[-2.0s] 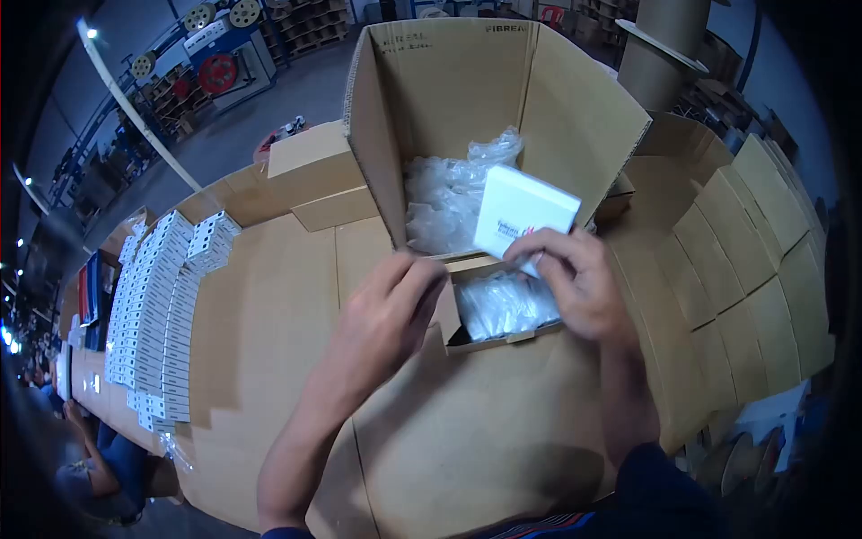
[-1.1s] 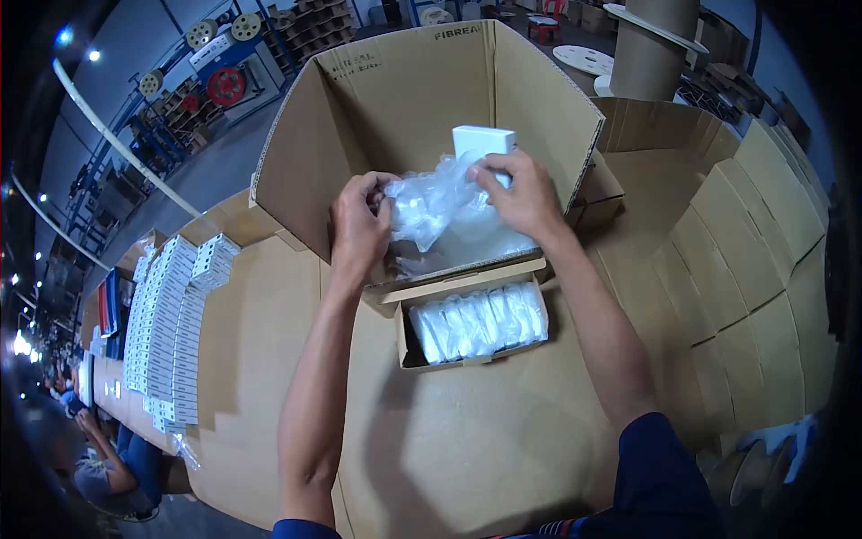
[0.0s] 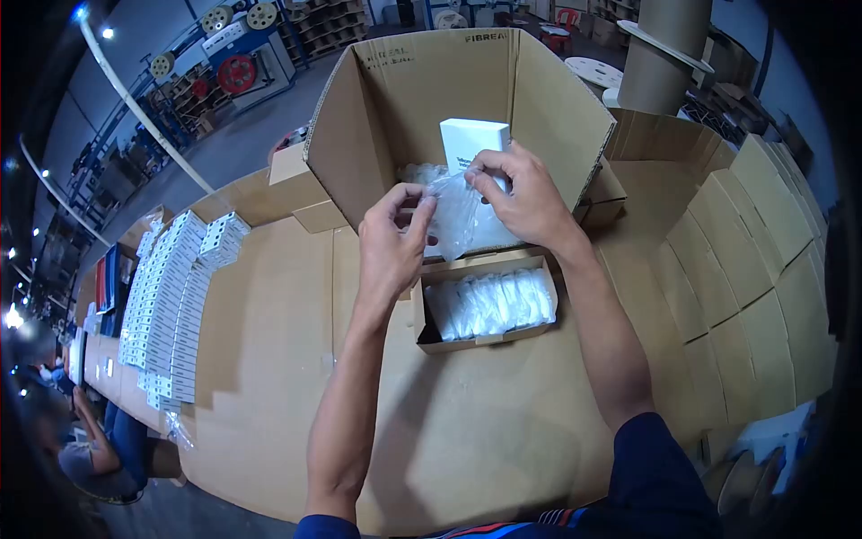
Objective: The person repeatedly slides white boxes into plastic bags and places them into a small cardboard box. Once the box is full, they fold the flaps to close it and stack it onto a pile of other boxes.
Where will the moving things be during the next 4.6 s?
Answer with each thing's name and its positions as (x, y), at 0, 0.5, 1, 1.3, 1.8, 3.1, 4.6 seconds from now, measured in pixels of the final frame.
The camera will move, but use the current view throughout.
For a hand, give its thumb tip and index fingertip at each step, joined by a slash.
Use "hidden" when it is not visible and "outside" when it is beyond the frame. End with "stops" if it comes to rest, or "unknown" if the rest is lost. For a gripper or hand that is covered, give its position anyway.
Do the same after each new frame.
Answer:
small white product box: (474, 150) (432, 310) (408, 422) (429, 439) (441, 424) (447, 450) (394, 459)
clear plastic bag: (455, 216) (386, 329) (377, 444) (381, 459) (410, 451) (410, 470) (419, 476)
left hand: (433, 200)/(433, 198) (356, 349)/(366, 334) (369, 446)/(369, 433) (318, 441)/(322, 439) (374, 470)/(366, 484) (396, 446)/(389, 425) (432, 493)/(414, 465)
right hand: (474, 176)/(475, 175) (409, 352)/(417, 315) (392, 455)/(396, 432) (423, 461)/(423, 458) (440, 442)/(439, 443) (440, 471)/(446, 466) (416, 461)/(401, 460)

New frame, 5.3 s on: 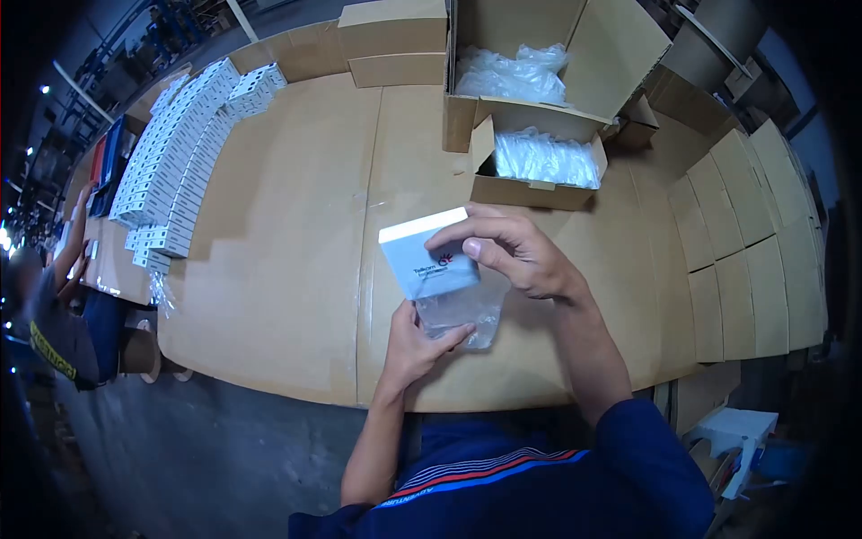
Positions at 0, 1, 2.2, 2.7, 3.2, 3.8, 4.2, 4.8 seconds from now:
small white product box: (430, 253) (451, 263) (463, 291) (457, 287) (467, 294) (506, 263) (539, 153) (488, 140)
clear plastic bag: (461, 313) (460, 310) (459, 289) (451, 284) (460, 294) (502, 263) (535, 147) (489, 136)
left hand: (471, 329)/(450, 291) (414, 286)/(432, 271) (439, 279)/(444, 265) (427, 270)/(438, 265) (432, 285)/(417, 248) (480, 262)/(476, 232) (487, 201)/(478, 160) (471, 203)/(472, 165)
right hand: (469, 254)/(441, 249) (492, 276)/(490, 256) (474, 287)/(478, 275) (483, 294)/(478, 264) (488, 304)/(482, 283) (534, 278)/(534, 260) (556, 176)/(566, 163) (485, 160)/(490, 144)

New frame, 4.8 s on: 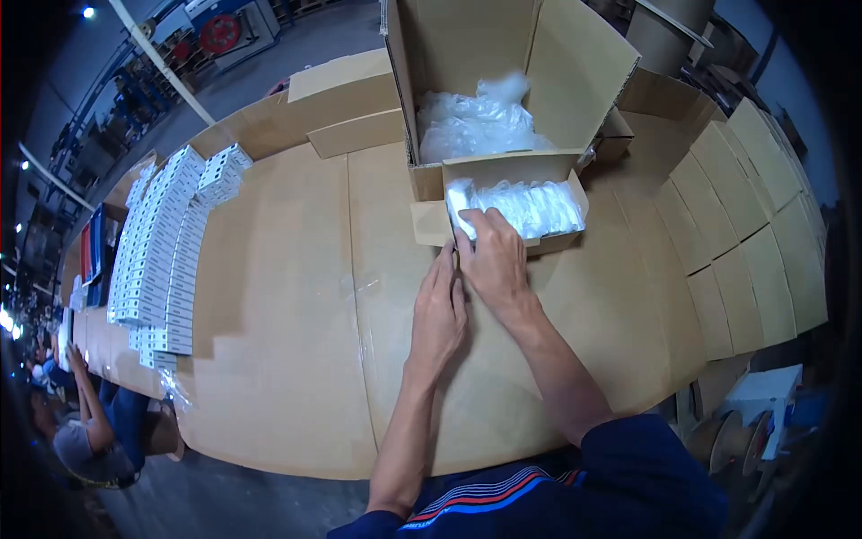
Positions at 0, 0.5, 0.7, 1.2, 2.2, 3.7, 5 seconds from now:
small white product box: hidden hidden hidden hidden (210, 206) (512, 72) (569, 148)
clear plastic bag: hidden hidden hidden hidden hidden (502, 118) (542, 180)
left hand: (455, 281)/(450, 242) (449, 284)/(445, 244) (430, 292)/(415, 246) (230, 224)/(222, 211) (210, 224)/(204, 212) (489, 101)/(487, 92) (520, 168)/(516, 176)
right hand: (462, 233)/(464, 215) (460, 264)/(460, 224) (461, 264)/(460, 217) (274, 238)/(258, 204) (237, 190)/(219, 163) (508, 120)/(499, 91) (550, 184)/(544, 181)

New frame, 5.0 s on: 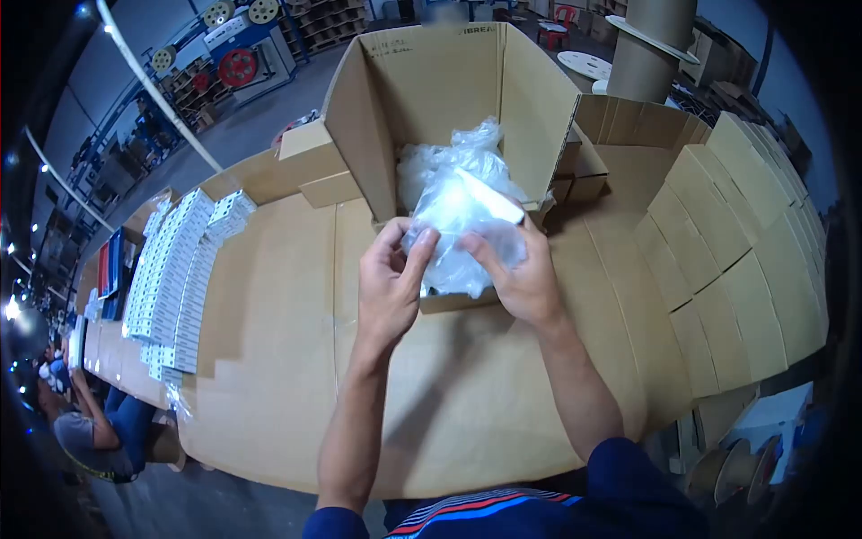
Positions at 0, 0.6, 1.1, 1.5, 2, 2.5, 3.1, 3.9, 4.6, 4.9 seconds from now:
small white product box: (488, 206) (450, 383) (462, 378) (463, 377) (464, 372) (467, 388) (467, 386) (496, 366) (388, 394) (404, 392)
clear plastic bag: (458, 240) (422, 428) (429, 418) (437, 417) (438, 414) (431, 419) (423, 426) (428, 409) (424, 419) (423, 417)
left hand: (431, 232)/(434, 237) (376, 392)/(371, 386) (389, 406)/(398, 418) (420, 405)/(412, 390) (416, 395)/(412, 389) (425, 397)/(409, 372) (379, 377)/(380, 353) (436, 423)/(409, 394) (434, 421)/(406, 390) (407, 410)/(403, 387)
right hand: (464, 243)/(466, 239) (443, 411)/(443, 409) (467, 394)/(456, 395) (462, 392)/(455, 385) (452, 395)/(458, 392) (450, 419)/(459, 413) (454, 412)/(454, 412) (511, 386)/(519, 362) (423, 397)/(403, 390) (431, 384)/(413, 375)

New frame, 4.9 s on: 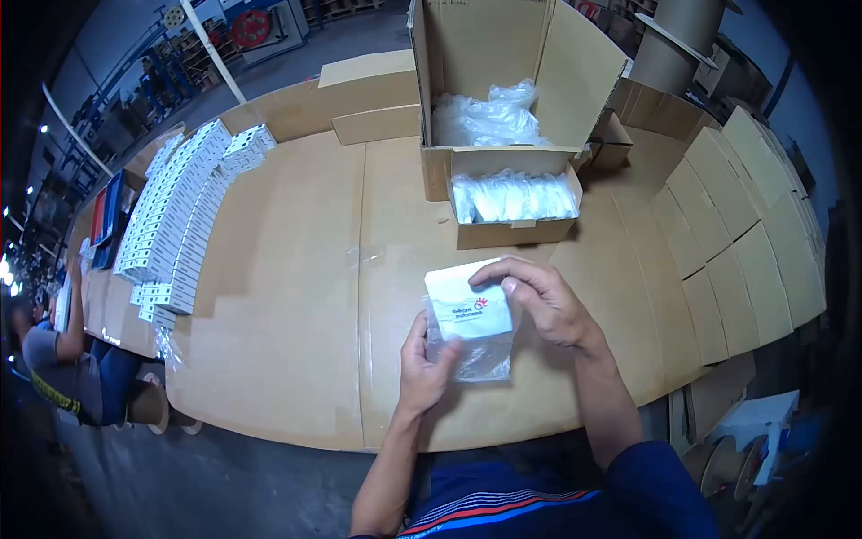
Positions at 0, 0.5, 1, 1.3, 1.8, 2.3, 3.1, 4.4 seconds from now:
small white product box: (469, 300) (460, 306) (470, 327) (467, 327) (471, 332) (465, 338) (489, 278) (475, 182)
clear plastic bag: (473, 342) (460, 341) (467, 320) (461, 323) (467, 327) (461, 334) (485, 276) (472, 179)
left hand: (458, 333)/(450, 310) (423, 321)/(437, 304) (423, 318)/(428, 291) (450, 320)/(433, 289) (441, 316)/(456, 316) (431, 317)/(428, 295) (468, 303)/(431, 249) (483, 226)/(460, 181)
right hand: (502, 289)/(479, 282) (500, 309)/(498, 302) (506, 305)/(502, 289) (482, 324)/(480, 304) (482, 321)/(481, 304) (478, 350)/(471, 325) (514, 288)/(516, 271) (474, 205)/(477, 187)

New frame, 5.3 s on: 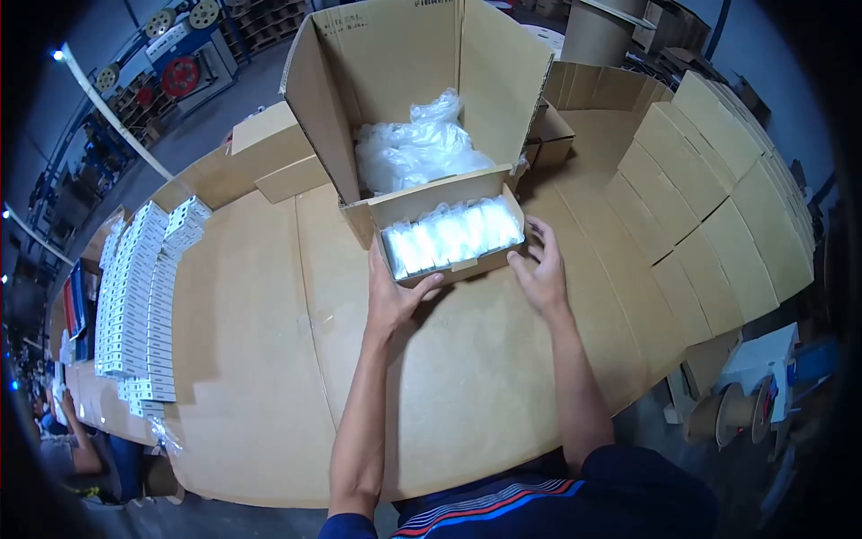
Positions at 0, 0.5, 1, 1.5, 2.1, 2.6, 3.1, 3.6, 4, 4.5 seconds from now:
small cardboard box with lid: (451, 237) (441, 311) (431, 337) (441, 342) (440, 343) stops
left hand: (439, 275)/(393, 229) (435, 356)/(371, 298) (437, 360)/(359, 313) (405, 370)/(373, 350) (405, 372)/(389, 363) (424, 384)/(426, 371) (423, 381)/(424, 370) (432, 385)/(427, 381) (435, 380)/(427, 384) (435, 380)/(430, 388)
right hand: (511, 256)/(529, 222) (478, 340)/(502, 278) (455, 364)/(485, 298) (453, 344)/(480, 304) (461, 383)/(463, 376) (514, 344)/(512, 333) (474, 370)/(468, 344) (463, 375)/(462, 368) (465, 371)/(472, 370) (462, 369)/(472, 371)

